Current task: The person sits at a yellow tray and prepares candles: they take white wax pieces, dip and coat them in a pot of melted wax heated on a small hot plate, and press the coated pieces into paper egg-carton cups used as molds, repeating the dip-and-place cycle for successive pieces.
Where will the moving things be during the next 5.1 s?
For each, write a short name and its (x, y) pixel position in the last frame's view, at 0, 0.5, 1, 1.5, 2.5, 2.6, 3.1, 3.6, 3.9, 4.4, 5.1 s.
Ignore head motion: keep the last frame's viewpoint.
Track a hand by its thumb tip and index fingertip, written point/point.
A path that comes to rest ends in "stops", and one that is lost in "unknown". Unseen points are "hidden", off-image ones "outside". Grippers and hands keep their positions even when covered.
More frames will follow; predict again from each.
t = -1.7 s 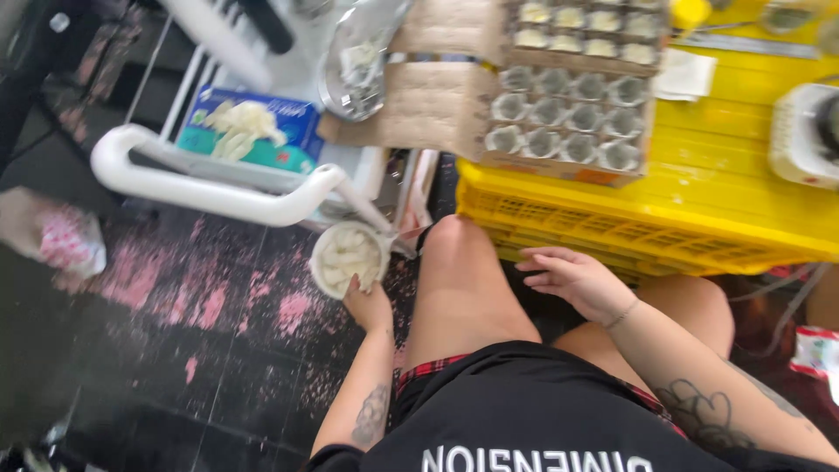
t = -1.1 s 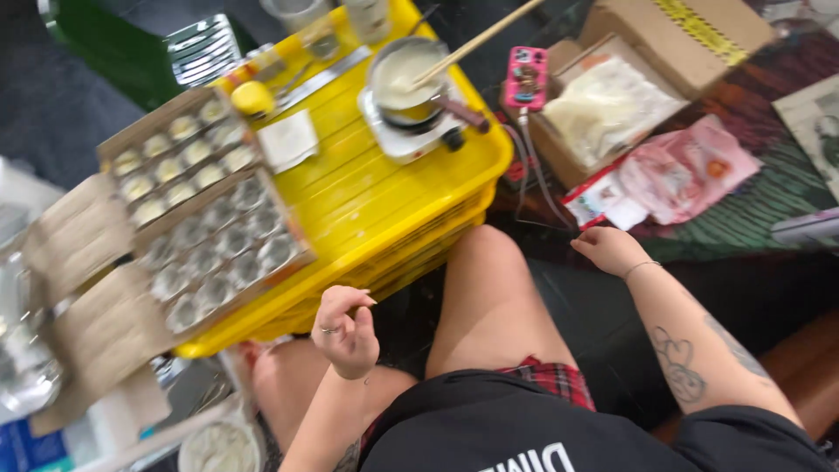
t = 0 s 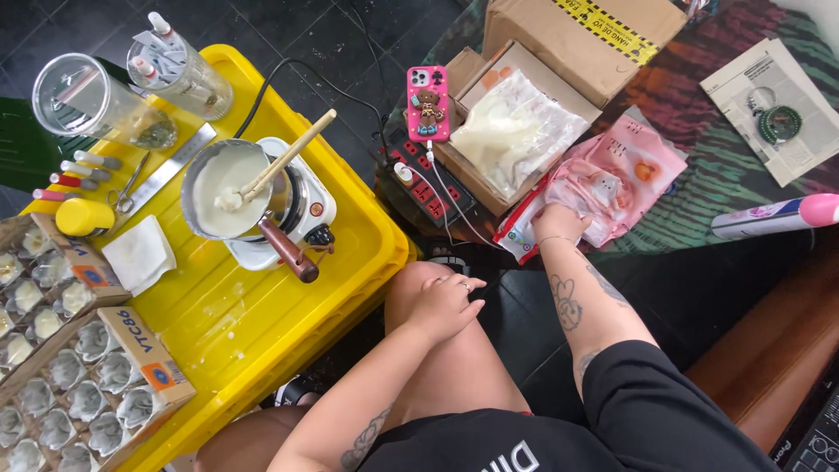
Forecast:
white wet wipe: hidden hidden hidden hidden (428, 343) (384, 396) outside outside outside outside outside
left hand: (479, 305)/(481, 285) (468, 302)/(471, 282) (461, 299)/(465, 280) (459, 305)/(463, 287) (404, 367)/(395, 340) (382, 414)/(359, 381) outside outside (163, 468)/outside outside outside
right hand: (537, 221)/(541, 220) (550, 210)/(555, 209) (572, 195)/(576, 192) (581, 192)/(586, 194) (472, 318)/(470, 314) (431, 364)/(431, 357) (307, 400)/(304, 401) outside/(266, 470) outside outside (292, 387)/(275, 395)

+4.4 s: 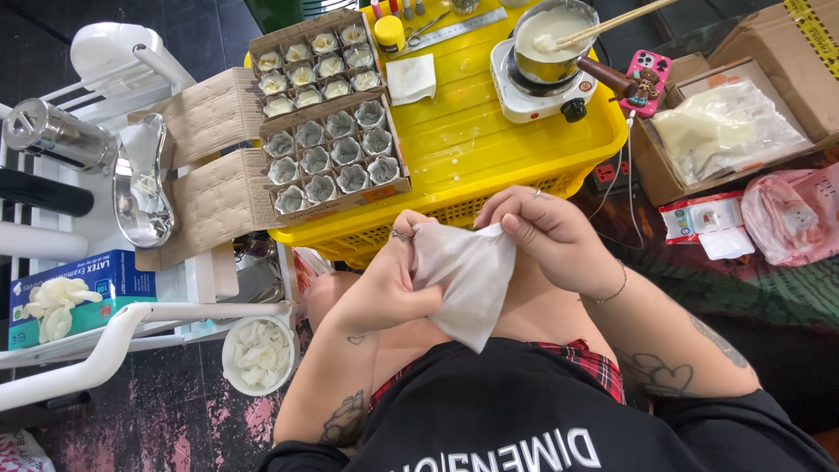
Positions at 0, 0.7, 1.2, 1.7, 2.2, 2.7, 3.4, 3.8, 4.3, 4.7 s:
white wet wipe: (465, 275) (471, 260) (477, 267) (568, 150) (449, 135) (436, 150) (523, 158) (519, 164) stops
left hand: (442, 286)/(439, 237) (445, 277)/(426, 240) (476, 294)/(484, 219) (456, 269)/(451, 237) (441, 271)/(438, 243) (451, 270)/(448, 240) (437, 192)/(440, 185) (435, 182)/(435, 170) (438, 182)/(433, 171) (435, 183)/(431, 176)
right hand: (503, 220)/(492, 231) (529, 181)/(512, 183) (536, 244)/(448, 247) (544, 165)/(543, 160) (452, 169)/(451, 136) (447, 169)/(444, 141) (545, 155)/(540, 126) (544, 163)/(537, 136) (541, 164)/(533, 138) (539, 164)/(531, 140)

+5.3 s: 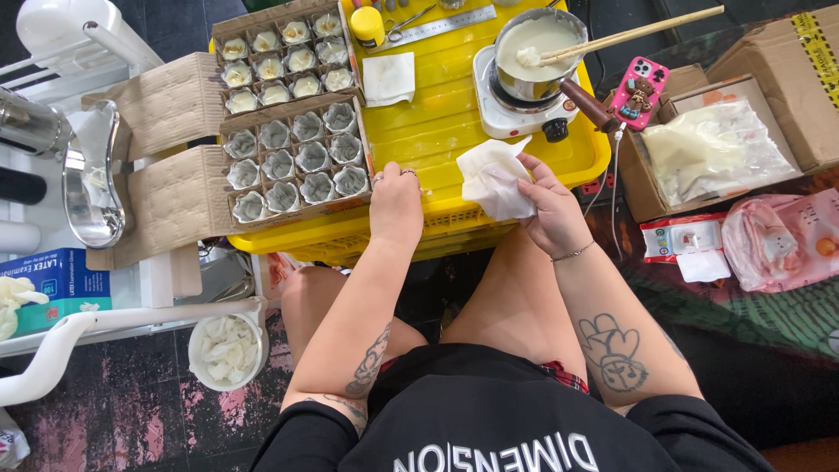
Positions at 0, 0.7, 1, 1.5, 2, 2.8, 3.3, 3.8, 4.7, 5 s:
left hand: (416, 190)/(413, 189) (416, 190)/(415, 189) (416, 184)/(415, 181) (528, 58)/(532, 40) (532, 64)/(527, 50) (513, 91)/(528, 63) (454, 156)/(466, 149) (478, 159)/(475, 150) (543, 68)/(549, 49) (533, 58)/(545, 58)
right hand: (522, 180)/(514, 154) (521, 179)/(515, 153) (524, 178)/(517, 152) (523, 186)/(514, 162) (520, 189)/(510, 170) (518, 190)/(505, 165) (512, 166)/(491, 154) (511, 173)/(497, 160) stops

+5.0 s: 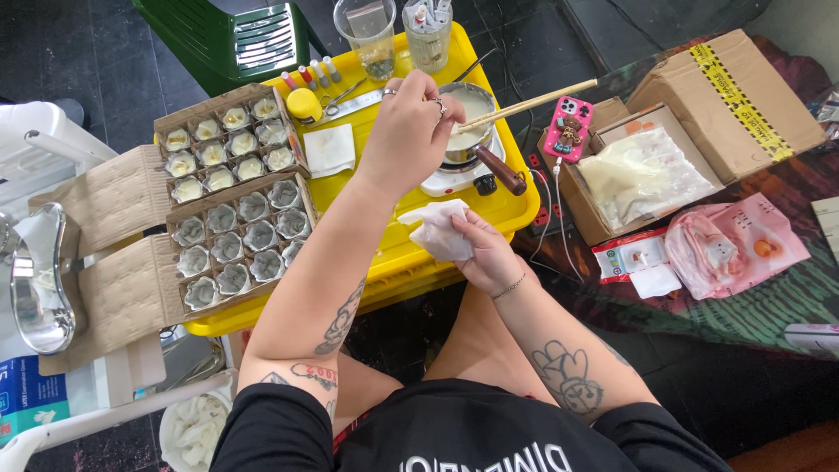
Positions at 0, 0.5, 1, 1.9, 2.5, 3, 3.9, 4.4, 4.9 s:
white wet wipe: (440, 229) (442, 227) (444, 228) (442, 224) (419, 224) (469, 200) (357, 189) (362, 217) (396, 209)
left hand: (447, 123)/(458, 122) (409, 147)/(454, 123) (400, 189)/(441, 141) (358, 219)/(388, 171) (309, 257)/(351, 215) (343, 289)/(344, 263) (337, 289)/(335, 268) stops
right hand: (457, 216)/(442, 205) (460, 214)/(444, 201) (460, 212)/(443, 202) (459, 212)/(445, 198) (442, 218)/(423, 200) (474, 208)/(478, 193) (376, 223)/(343, 223) (402, 248)/(365, 251) (435, 233)/(402, 234)

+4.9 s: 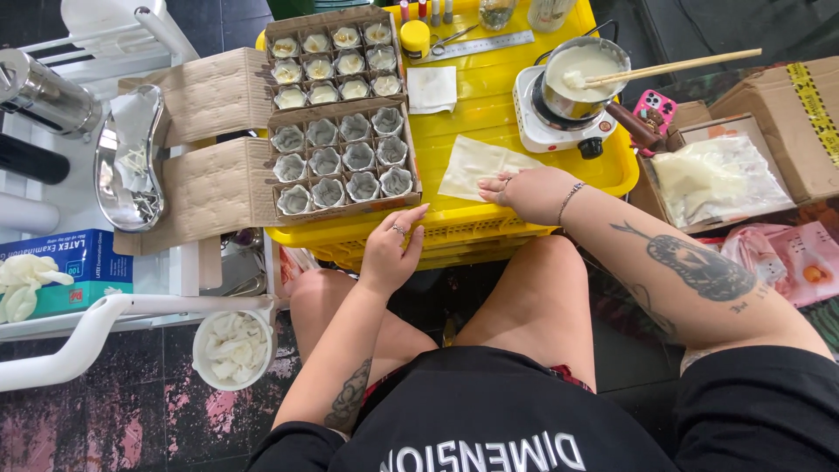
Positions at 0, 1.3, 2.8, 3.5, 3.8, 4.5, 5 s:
white wet wipe: (480, 169) (487, 206) (507, 113) (467, 122) (451, 124) (492, 124) (460, 136)
left hand: (421, 227)/(424, 205) (443, 185)/(453, 178) (418, 241)/(418, 213) stops
right hand: (515, 200)/(479, 196) (528, 187)/(497, 183) (485, 137)/(509, 106) (446, 140)/(450, 132) (444, 152)/(444, 137) (480, 156)/(483, 151) (459, 173)/(453, 160)

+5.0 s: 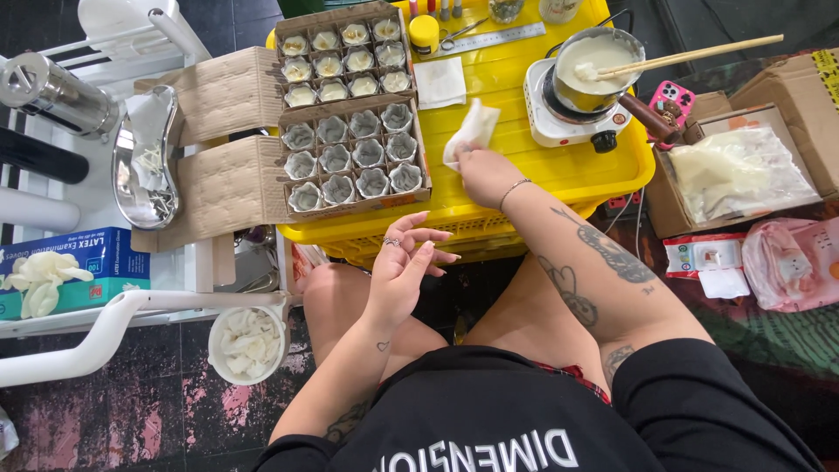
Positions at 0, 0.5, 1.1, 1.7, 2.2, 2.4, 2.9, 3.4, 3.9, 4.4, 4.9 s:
white wet wipe: (471, 132) (459, 148) (506, 148) (494, 193) (473, 176) (467, 134) (497, 154) (470, 184) (463, 201) (518, 150) (510, 172)
left hand: (427, 246)/(425, 216) (422, 244)/(423, 213) (410, 230)/(422, 211) (428, 167)/(466, 156) (421, 164)/(440, 156) (450, 154)/(473, 140) (405, 158)/(478, 165) (411, 172)/(470, 197) (421, 182)/(462, 207) (485, 173)/(497, 160) (562, 71)/(531, 57)
right hand: (470, 170)/(463, 157) (471, 174)/(471, 174) (522, 158)/(508, 142) (548, 188)/(513, 159) (514, 155)/(501, 155) (481, 151)/(468, 133) (527, 148)/(502, 138) (487, 198)/(471, 159) (490, 212)/(477, 190) (526, 167)/(535, 150) (506, 182)/(509, 169)

